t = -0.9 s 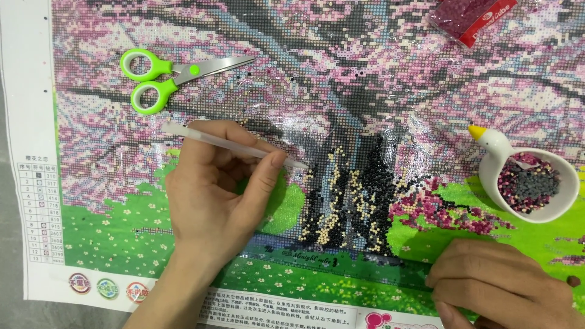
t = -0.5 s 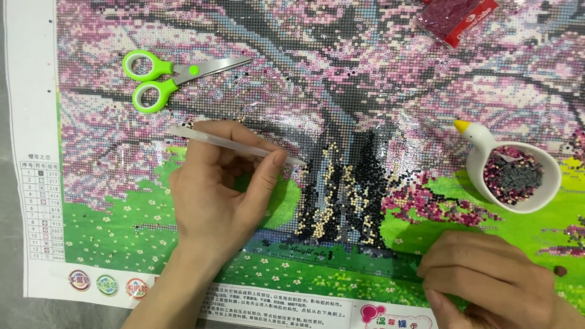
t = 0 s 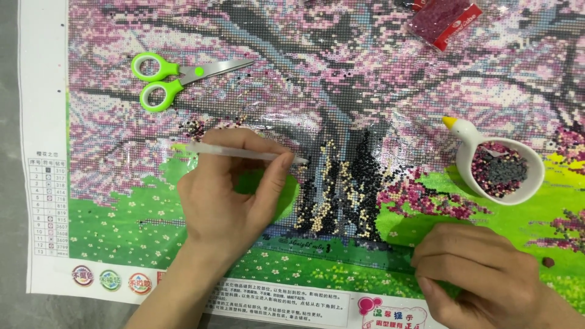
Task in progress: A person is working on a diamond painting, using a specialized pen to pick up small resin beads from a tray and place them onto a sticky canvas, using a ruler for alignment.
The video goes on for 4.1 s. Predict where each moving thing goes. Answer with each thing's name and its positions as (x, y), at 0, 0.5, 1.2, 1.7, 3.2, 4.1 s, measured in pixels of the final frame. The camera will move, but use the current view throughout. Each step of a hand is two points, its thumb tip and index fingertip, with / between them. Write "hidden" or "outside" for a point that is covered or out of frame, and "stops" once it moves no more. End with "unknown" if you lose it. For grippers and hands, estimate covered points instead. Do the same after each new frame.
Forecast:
translucent white diamond painting pen: (241, 154) (329, 263) (358, 305) (358, 300) (370, 133) (371, 137)
left hand: (288, 156)/(265, 146) (364, 293)/(338, 263) outside/(362, 307) (388, 327)/(361, 299) (402, 153)/(389, 131) (402, 152)/(390, 136)
right hand: (415, 275)/(419, 277) (434, 307)/(420, 290) outside/(424, 316) outside/(426, 315) outside/(387, 328) (453, 216)/(576, 120)

